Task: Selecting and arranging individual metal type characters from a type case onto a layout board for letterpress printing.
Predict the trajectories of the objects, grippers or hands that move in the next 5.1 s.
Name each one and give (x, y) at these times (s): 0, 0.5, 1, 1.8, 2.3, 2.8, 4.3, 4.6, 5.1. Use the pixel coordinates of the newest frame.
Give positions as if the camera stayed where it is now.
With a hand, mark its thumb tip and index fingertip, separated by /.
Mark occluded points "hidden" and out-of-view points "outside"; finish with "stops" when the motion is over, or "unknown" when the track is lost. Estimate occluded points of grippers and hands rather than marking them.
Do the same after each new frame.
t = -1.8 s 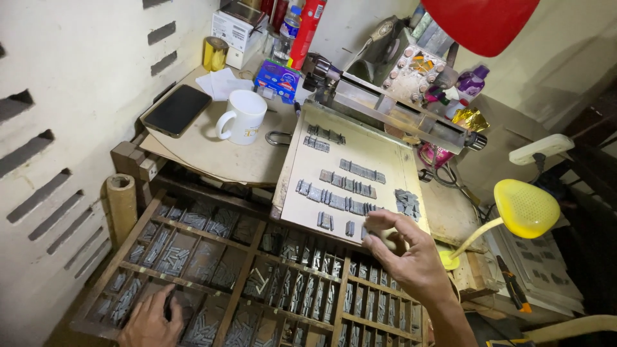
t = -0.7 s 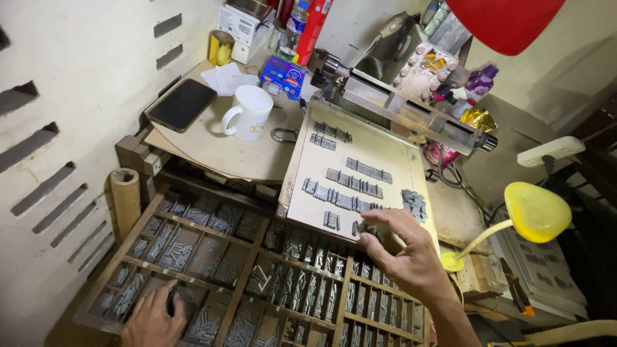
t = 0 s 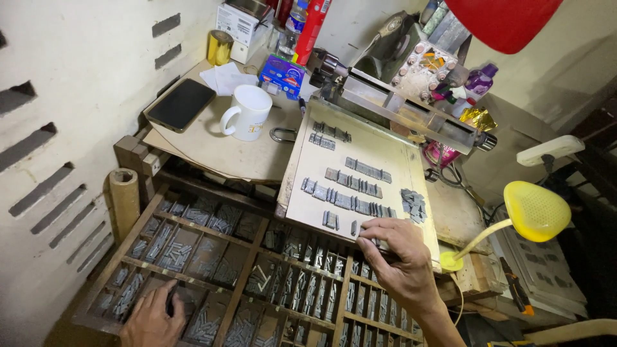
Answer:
small bunch of metal type pieces: (362, 231) (368, 233) (368, 233) (359, 228) (359, 227) (369, 233) (376, 239) (375, 241) (401, 221)
right hand: (362, 244)/(362, 238) (387, 251)/(383, 236) (384, 252)/(386, 233) (362, 239)/(356, 217) (359, 243)/(352, 220) (371, 246)/(365, 228) (379, 254)/(371, 233) (376, 253)/(374, 245) (402, 231)/(395, 222)

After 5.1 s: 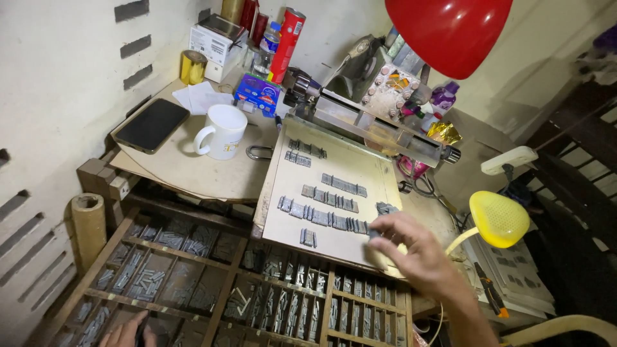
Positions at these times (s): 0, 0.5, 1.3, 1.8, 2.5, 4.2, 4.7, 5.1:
small bunch of metal type pieces: (373, 233) (364, 205) (367, 209) (365, 207) stops
left hand: (147, 328)/(146, 312) (145, 326)/(146, 316) (145, 325)/(146, 313) (143, 329)/(146, 313) (144, 328)/(146, 314) (168, 269)/(160, 259) (271, 149)/(283, 141) (264, 158)/(280, 159)
right hand: (374, 243)/(367, 235) (360, 213)/(360, 206) (373, 222)/(364, 195) (365, 215)/(359, 189) (364, 214)/(358, 182) unknown

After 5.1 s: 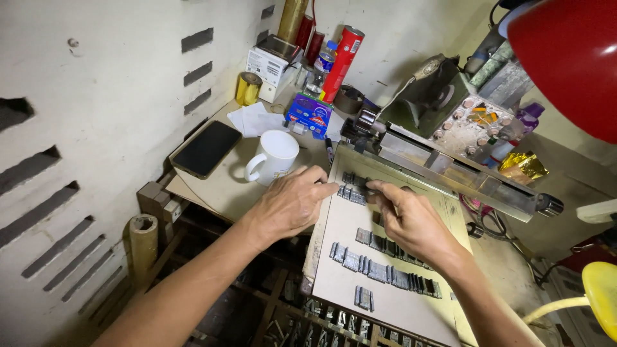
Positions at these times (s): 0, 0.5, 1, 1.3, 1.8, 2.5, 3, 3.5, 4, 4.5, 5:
short row of metal type: (352, 196) (350, 211) (353, 211) (352, 209) (353, 207) (355, 209) (357, 223) (370, 226) (365, 222) (364, 216) (362, 216)
left hand: (313, 195)/(330, 196) (301, 209)/(325, 210) (316, 208)/(323, 211) (336, 217)/(345, 199) (350, 211)/(349, 196) (349, 212)/(349, 197) (356, 235)/(360, 228) (359, 241)/(364, 230) (358, 242)/(363, 230) (345, 220)/(355, 224) (325, 258)/(347, 231)
right hand: (380, 206)/(368, 187) (383, 227)/(369, 207) (393, 217)/(378, 199) (370, 221)/(365, 180) (365, 224)/(360, 177) (364, 223)/(357, 181) (439, 258)/(432, 225) (439, 276)/(432, 240) (425, 273)/(417, 236) (431, 262)/(418, 234) (443, 301)/(434, 257)

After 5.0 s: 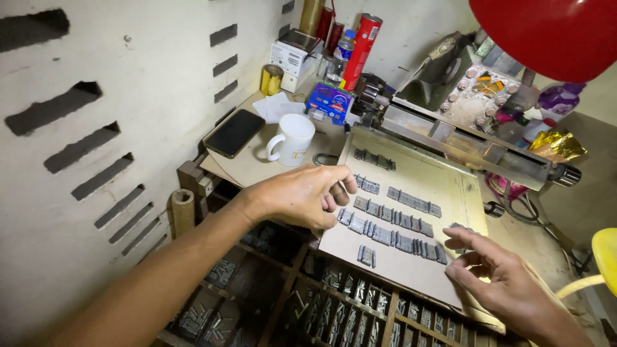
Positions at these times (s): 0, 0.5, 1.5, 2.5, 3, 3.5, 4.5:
left hand: (330, 220)/(353, 198) (336, 220)/(354, 214) (362, 229)/(368, 224) (356, 229)/(361, 215) (335, 221)/(348, 191) (211, 312)/(214, 291) (215, 319)/(217, 294)
right hand: (451, 270)/(445, 230) (440, 268)/(432, 241) (418, 259)/(408, 235) (407, 251)/(399, 234) outside/(415, 342) outside (401, 257)/(398, 221)

